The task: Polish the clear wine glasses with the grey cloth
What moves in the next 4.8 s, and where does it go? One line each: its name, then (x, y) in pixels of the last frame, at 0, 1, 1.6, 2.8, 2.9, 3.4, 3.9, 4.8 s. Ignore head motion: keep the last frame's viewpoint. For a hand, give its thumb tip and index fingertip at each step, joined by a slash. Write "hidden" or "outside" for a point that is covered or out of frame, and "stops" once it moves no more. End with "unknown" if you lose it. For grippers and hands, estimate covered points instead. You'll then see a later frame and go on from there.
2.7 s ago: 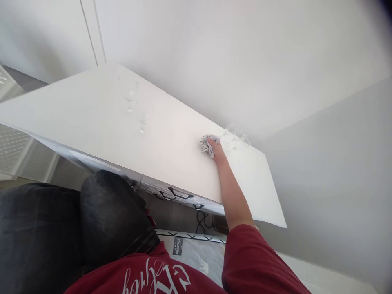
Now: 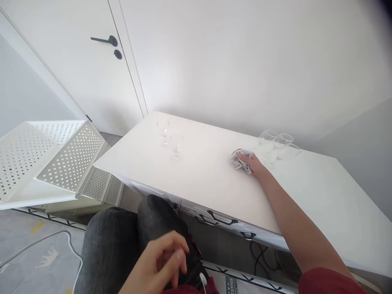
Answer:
grey cloth: (241, 160) (236, 151) (228, 152) (232, 152) (232, 153) (234, 152) (232, 151) (243, 145)
clear wine glass: (176, 147) (220, 146) (219, 147) (223, 148) stops
left hand: (184, 236)/(183, 243) (223, 154)/(222, 143) (219, 149)/(220, 141) (223, 151)/(225, 143) (224, 154)/(225, 143) (222, 149)/(225, 143) (228, 154)/(225, 147) (227, 156)/(226, 146)
right hand: (237, 155)/(234, 156) (237, 155)/(233, 150) (230, 155)/(228, 151) (236, 152)/(229, 154) (234, 155)/(228, 154) (235, 153)/(231, 156) (242, 153)/(232, 157) (236, 149)/(240, 144)

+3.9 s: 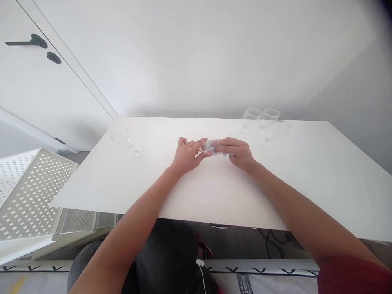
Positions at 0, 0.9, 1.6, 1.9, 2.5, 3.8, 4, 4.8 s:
grey cloth: (213, 147) (223, 137) (218, 147) (217, 149) (222, 142) (214, 154) (214, 152) (219, 140)
clear wine glass: (204, 148) (202, 147) (207, 149) (206, 149) (201, 145) (203, 153) (202, 151) (211, 143)
left hand: (210, 151)/(206, 142) (209, 153)/(205, 141) (210, 156)/(207, 144) (210, 154)/(207, 142) (208, 148)/(202, 136) (210, 159)/(204, 150) (210, 156)/(204, 149) (209, 147)/(206, 155)
right hand: (223, 147)/(214, 154) (216, 144)/(220, 136) (212, 146)/(211, 148) (212, 146)/(213, 149) (219, 144)/(219, 138) (214, 162)/(208, 152) (214, 159)/(210, 147) (225, 139)/(227, 144)

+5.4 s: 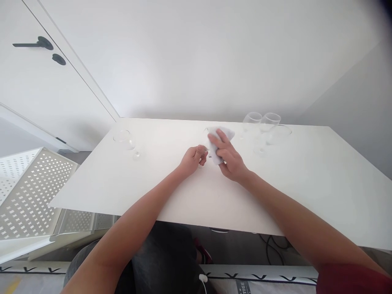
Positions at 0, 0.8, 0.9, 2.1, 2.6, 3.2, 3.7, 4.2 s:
grey cloth: (219, 142) (221, 146) (216, 146) (222, 149) (210, 147) (214, 152) (212, 156) (215, 152)
clear wine glass: (211, 145) (212, 145) (207, 140) (213, 150) (200, 141) (208, 141) (204, 142) (203, 140)
left hand: (204, 143)/(203, 160) (206, 149)/(202, 160) (201, 140)/(201, 155) (210, 149)/(208, 163) (204, 145)/(215, 145) (204, 142)/(207, 135) (203, 143)/(204, 133) (201, 144)/(199, 130)
right hand: (216, 157)/(220, 162) (230, 141)/(216, 135) (220, 149)/(215, 129) (232, 138)/(214, 135) (207, 154)/(206, 135) (208, 150)/(210, 153) (206, 153)/(206, 156) (215, 144)/(214, 148)

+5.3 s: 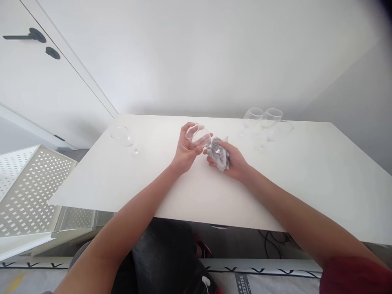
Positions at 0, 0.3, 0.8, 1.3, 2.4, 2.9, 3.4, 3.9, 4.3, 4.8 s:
grey cloth: (219, 153) (226, 147) (221, 153) (223, 147) hidden hidden (211, 151) (221, 145) (205, 161) (224, 157)
clear wine glass: (200, 136) (199, 134) (202, 140) (200, 135) (198, 141) (194, 141) (190, 141) (190, 131) (206, 141) (239, 134)
left hand: (204, 146)/(196, 124) (203, 141)/(195, 126) (209, 150)/(200, 130) (205, 141)/(195, 129) (206, 148)/(200, 132) unknown
right hand: (215, 141)/(211, 146) (216, 142)/(220, 144) (215, 141)/(214, 149) (216, 141)/(219, 145) unknown

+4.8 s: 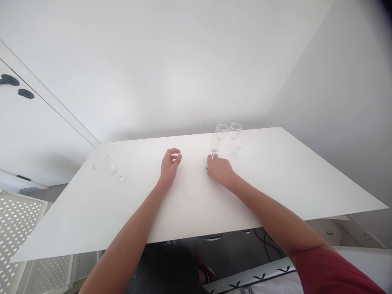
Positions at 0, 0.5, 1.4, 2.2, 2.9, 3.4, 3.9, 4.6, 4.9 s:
grey cloth: (208, 168) (212, 164) (191, 167) (193, 157) (188, 163) (185, 167) (184, 171) (186, 168) (188, 167)
clear wine glass: (214, 147) (221, 145) stops
clear wine glass: (108, 166) (108, 166) (109, 169) (168, 157) (175, 161) (175, 162) (175, 167) (177, 163) (178, 165)
left hand: (181, 154)/(180, 153) (177, 154)/(177, 164) (87, 176)/(89, 181) (169, 154)/(165, 150) (177, 159)/(175, 156) (182, 169)/(177, 157) (180, 164)/(177, 165) (183, 167)/(179, 159) (185, 168)/(179, 160)
right hand: (213, 167)/(210, 157) (217, 163)/(217, 158) (192, 168)/(184, 162) (194, 163)/(195, 153) (192, 166)/(190, 170) (190, 172)/(188, 160) (189, 178)/(177, 166) (189, 175)/(178, 164) (191, 169)/(184, 153)

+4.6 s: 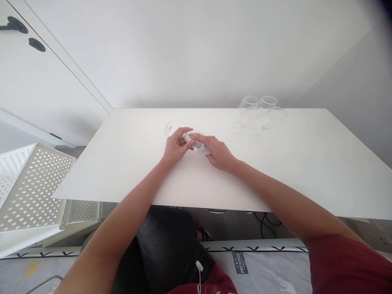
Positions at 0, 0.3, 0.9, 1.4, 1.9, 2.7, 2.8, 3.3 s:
grey cloth: (198, 143) (201, 142) (206, 139) (206, 137) (228, 125) (197, 136) (200, 134) (211, 130)
clear wine glass: (189, 137) (190, 139) (197, 137) (196, 134) (219, 118) (194, 141) (197, 139) (207, 136)
left hand: (196, 141)/(192, 132) (198, 142)/(192, 134) (199, 143)/(197, 131) (196, 140)/(195, 131) (190, 134)/(190, 131) (199, 147)/(193, 154) (198, 146)/(192, 154) (200, 147)/(195, 155)
right hand: (201, 151)/(191, 137) (204, 144)/(199, 127) (209, 131)/(208, 125) (204, 139)/(203, 128) (226, 127)/(227, 120) (201, 148)/(188, 145) (202, 145)/(190, 140) (220, 124)/(212, 120)

